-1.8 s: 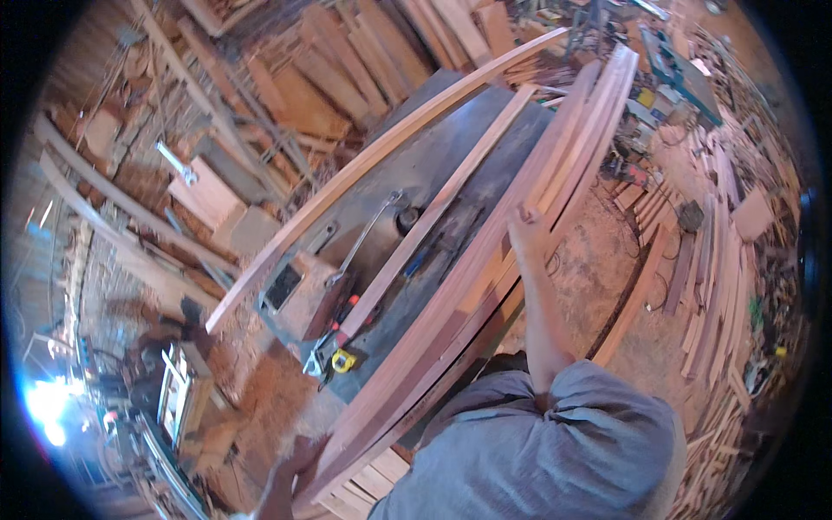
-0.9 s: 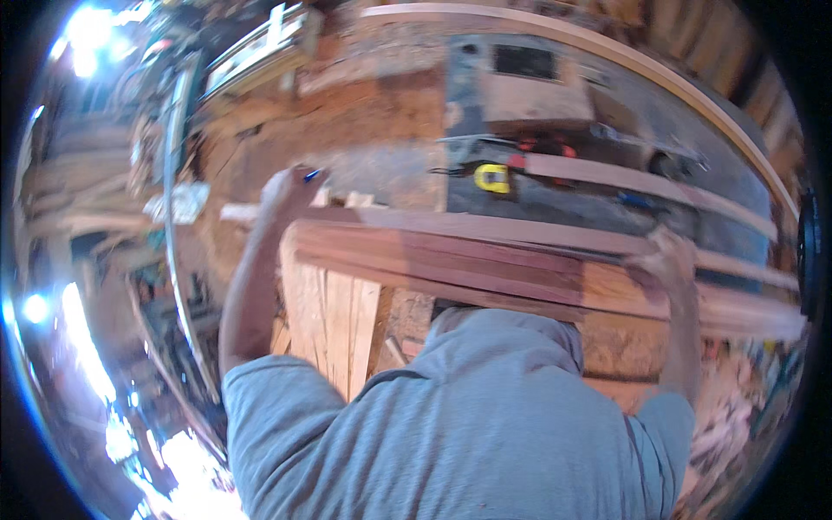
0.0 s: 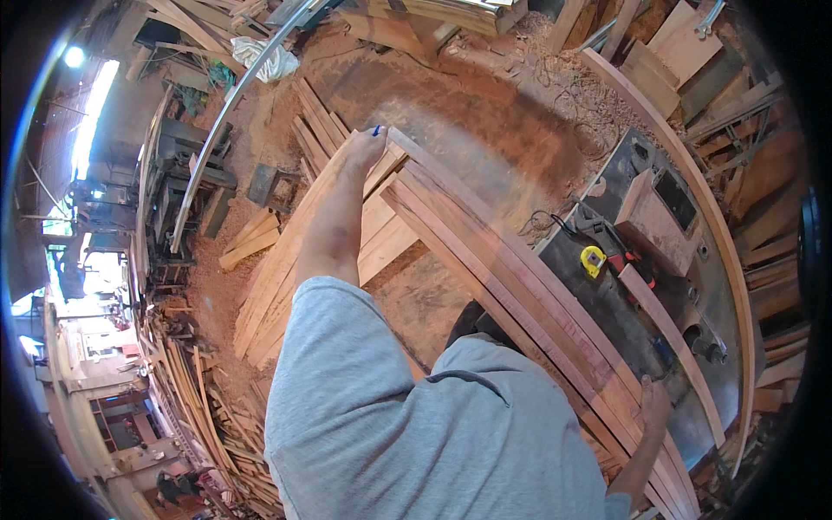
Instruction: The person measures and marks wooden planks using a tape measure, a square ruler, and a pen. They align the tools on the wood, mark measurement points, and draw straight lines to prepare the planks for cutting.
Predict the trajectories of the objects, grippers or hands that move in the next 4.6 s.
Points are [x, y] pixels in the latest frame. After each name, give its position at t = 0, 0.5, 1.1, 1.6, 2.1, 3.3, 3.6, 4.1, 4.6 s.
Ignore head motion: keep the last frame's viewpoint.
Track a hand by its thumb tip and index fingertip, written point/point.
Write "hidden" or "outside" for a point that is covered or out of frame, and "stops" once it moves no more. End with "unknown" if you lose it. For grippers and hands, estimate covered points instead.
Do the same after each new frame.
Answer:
blue pen: [376, 131] [387, 141] [393, 151] hidden hidden hidden hidden [621, 387] hidden
bundle of long reddish planks: [559, 341] [559, 341] [570, 354] [594, 388] [592, 383] [583, 377] [601, 374] [623, 363] [583, 312]
long reddish plank: [578, 316] [582, 322] [588, 332] [632, 392] [630, 390] [625, 379] [638, 393] [617, 306] [617, 306]
left hand: [384, 125]/[379, 135] [397, 136]/[399, 144] [403, 150]/[401, 154] [419, 143]/[414, 136] [418, 143]/[409, 134] [396, 147]/[398, 153] [422, 142]/[429, 135] [625, 408]/[643, 399] [618, 411]/[638, 399]
right hand: [647, 379]/[649, 391] [659, 389]/[650, 398] [666, 399]/[656, 408] [655, 391]/[646, 404] [654, 387]/[645, 401] [635, 367]/[629, 379] [638, 359]/[634, 368] [566, 474]/[568, 476] [529, 499]/[525, 498]

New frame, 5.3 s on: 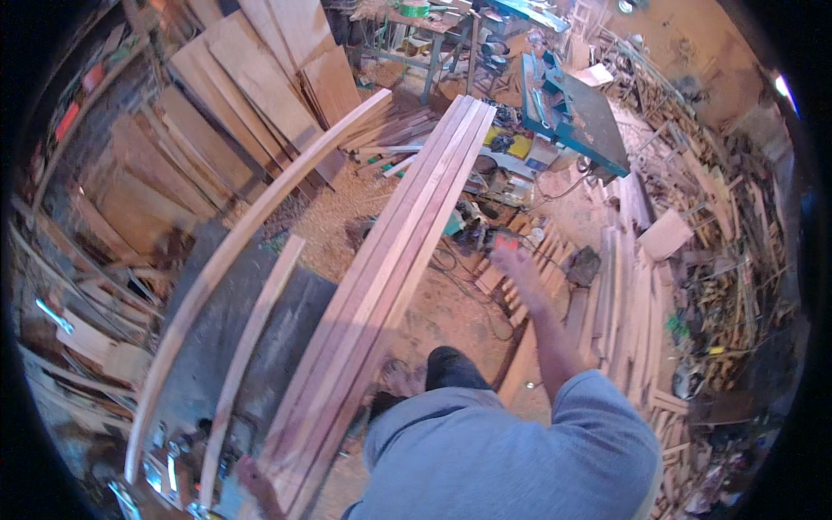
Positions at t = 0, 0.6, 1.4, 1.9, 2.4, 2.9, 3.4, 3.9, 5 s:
blue pen: hidden [381, 201] [394, 193] [409, 174] [400, 195] [394, 197] [393, 195] hidden [392, 195]
bundle of long reddish planks: [345, 338] [402, 250] [400, 260] [360, 351] [411, 254] [404, 255] [404, 253] [406, 246] [393, 275]
long reddish plank: [321, 331] [381, 229] [378, 239] [332, 339] [392, 236] [386, 236] [383, 235] [385, 229] [372, 258]
left hand: [249, 463]/[249, 459] [401, 202]/[388, 200] [417, 193]/[407, 199] [434, 168]/[412, 190] [422, 190]/[410, 196] [418, 194]/[402, 201] [416, 190]/[403, 196] unknown
right hand: [502, 249]/[498, 257] [465, 105]/[467, 112] [456, 124]/[448, 130] [457, 113]/[451, 117] [460, 118]/[455, 132] [453, 119]/[450, 133] [448, 110]/[453, 130] [440, 112]/[446, 133] [451, 125]/[450, 142]

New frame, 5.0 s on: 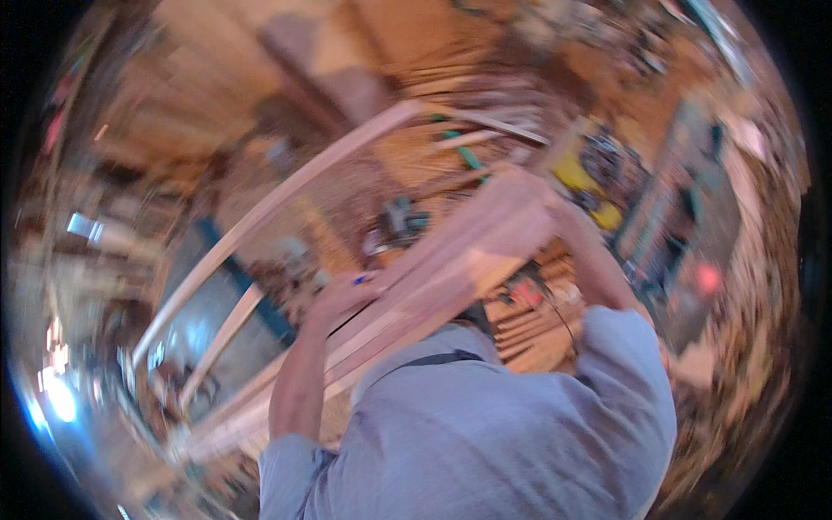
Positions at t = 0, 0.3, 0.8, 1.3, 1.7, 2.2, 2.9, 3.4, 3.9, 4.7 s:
blue pen: [359, 279] [380, 264] [293, 396] [265, 413] [266, 426] [270, 457] [281, 459] [287, 449] [292, 439] [301, 453]
bundle of long reddish planks: [325, 364] [286, 385] [251, 414] [246, 393] [258, 382] stops
long reddish plank: [309, 344] [271, 372] [237, 402] [230, 379] [246, 362] stops
left hand: [383, 293]/[380, 278] [399, 281]/[384, 280] [290, 391]/[297, 385] [253, 411]/[261, 400] [264, 425]/[272, 421] [266, 454]/[272, 451] [280, 451]/[285, 450] [289, 448]/[292, 442] [294, 441]/[293, 435] [301, 454]/[307, 448]
right hand: [512, 175]/[507, 185] [537, 138]/[529, 150] [276, 315]/[279, 304] [218, 382]/[238, 363] [227, 376]/[247, 360] [201, 409]/[199, 400] [253, 462]/[256, 459] [291, 481]/[294, 475] [311, 482]/[316, 476] [314, 429]/[322, 421]

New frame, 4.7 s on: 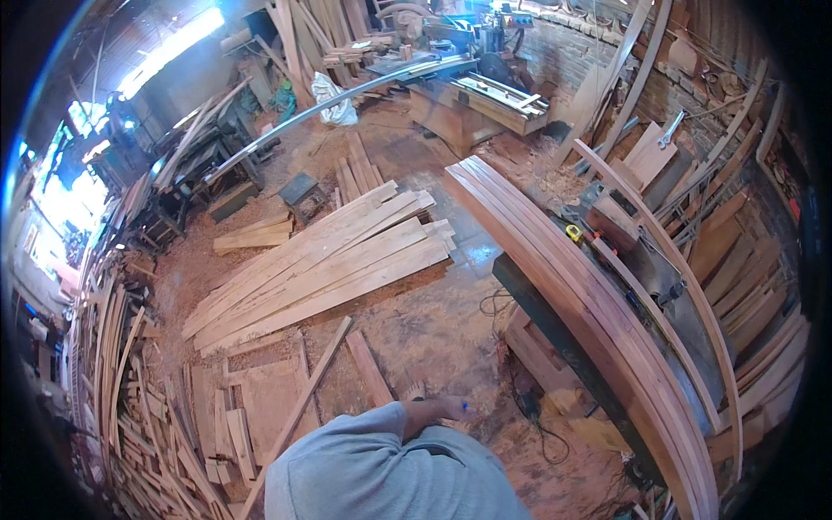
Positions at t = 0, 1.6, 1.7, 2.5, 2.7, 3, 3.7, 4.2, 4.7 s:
blue pen: [464, 407] [343, 273] [340, 271] [350, 188] [353, 172] [365, 170] [370, 111] [399, 147] [461, 166]
metal square ruler: [504, 94] [504, 94] [504, 94] [504, 94] [504, 94] [505, 91] [412, 71] [450, 136] [488, 166]
left hand: [477, 416]/[468, 414] [355, 265]/[361, 275] [351, 264]/[356, 274] [351, 207]/[348, 216] [363, 172]/[365, 180] [375, 167]/[375, 177] [381, 106]/[386, 105] [411, 146]/[411, 153] [468, 168]/[461, 177]
right hand: [536, 449]/[537, 453] [478, 169]/[484, 168] [477, 169]/[484, 170] [500, 103]/[506, 106] [510, 107]/[515, 112] [526, 103]/[533, 105] [417, 77]/[422, 78] [456, 136]/[458, 136] [530, 214]/[536, 224]

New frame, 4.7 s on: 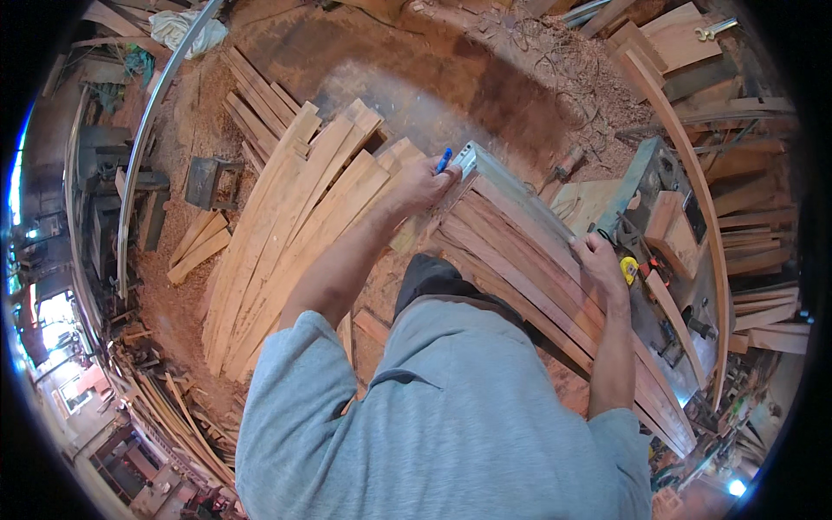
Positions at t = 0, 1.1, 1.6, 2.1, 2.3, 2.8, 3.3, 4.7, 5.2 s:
blue pen: [443, 161] [458, 182] [455, 185] [459, 186] stops
metal square ruler: [514, 195] [524, 214] [525, 218] [528, 220] stops
bundle of long reddish planks: [591, 331] [591, 331] [591, 331] [591, 331] [591, 331] [591, 331] [599, 342] [607, 346] [610, 350]
left hand: [461, 167]/[448, 186] [475, 188]/[468, 204] [474, 190]/[467, 206] [476, 190]/[469, 204] [477, 189]/[468, 203] [476, 192]/[467, 210] stops
right hand: [574, 240]/[581, 254] [584, 257]/[591, 268] [538, 284]/[553, 263] [530, 289]/[550, 257] [526, 301]/[547, 261] [524, 300]/[546, 253] [584, 376]/[613, 331] [589, 372]/[617, 326] [609, 343]/[624, 329]

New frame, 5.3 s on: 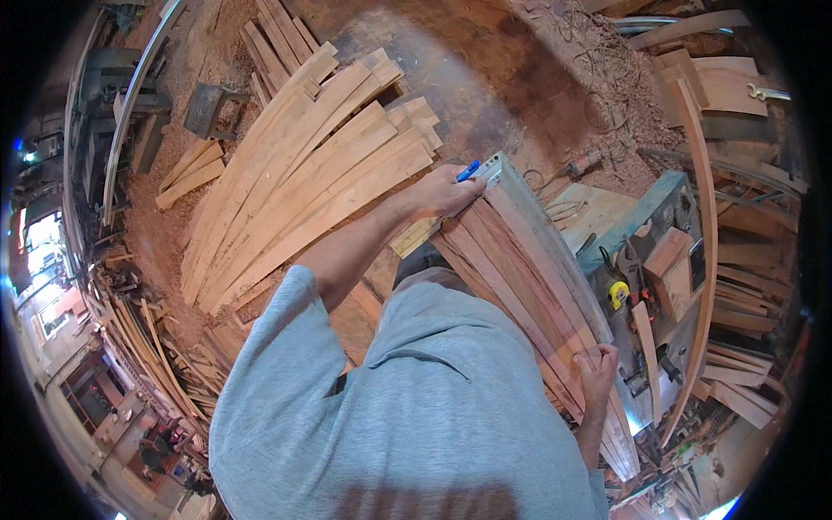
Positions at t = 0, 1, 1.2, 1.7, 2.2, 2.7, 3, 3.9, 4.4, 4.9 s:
blue pen: [468, 172] [421, 177] [405, 149] [400, 135] [400, 78] [371, 198] [553, 280] [549, 353] [438, 341] [480, 358]
metal square ruler: [536, 221] [553, 255] [530, 247] [522, 235] [572, 214] [594, 264] [632, 389] hidden hidden [612, 414]
yellow tape measure: [619, 294] [619, 294] [619, 294] [619, 294] [619, 294] [619, 294] [619, 294] [620, 293] [625, 279] [516, 391]
bundle of long reddish planks: [581, 364] [573, 377] [578, 387] [571, 374] stops
left hand: [487, 180]/[472, 195] [447, 184]/[452, 184] [423, 156]/[420, 165] [415, 133]/[408, 139] [409, 106]/[420, 99] [402, 181]/[407, 209] [568, 288]/[555, 297] [560, 361]/[546, 359] [451, 352]/[450, 344] [497, 378]/[490, 378]
right hand: [571, 361]/[598, 345] [521, 365]/[551, 341] [519, 370]/[551, 349] [515, 368]/[545, 343] [519, 365]/[549, 342] [526, 371]/[559, 356] [528, 392]/[546, 385] [615, 296]/[627, 283] [617, 280]/[628, 269] [510, 391]/[526, 377]

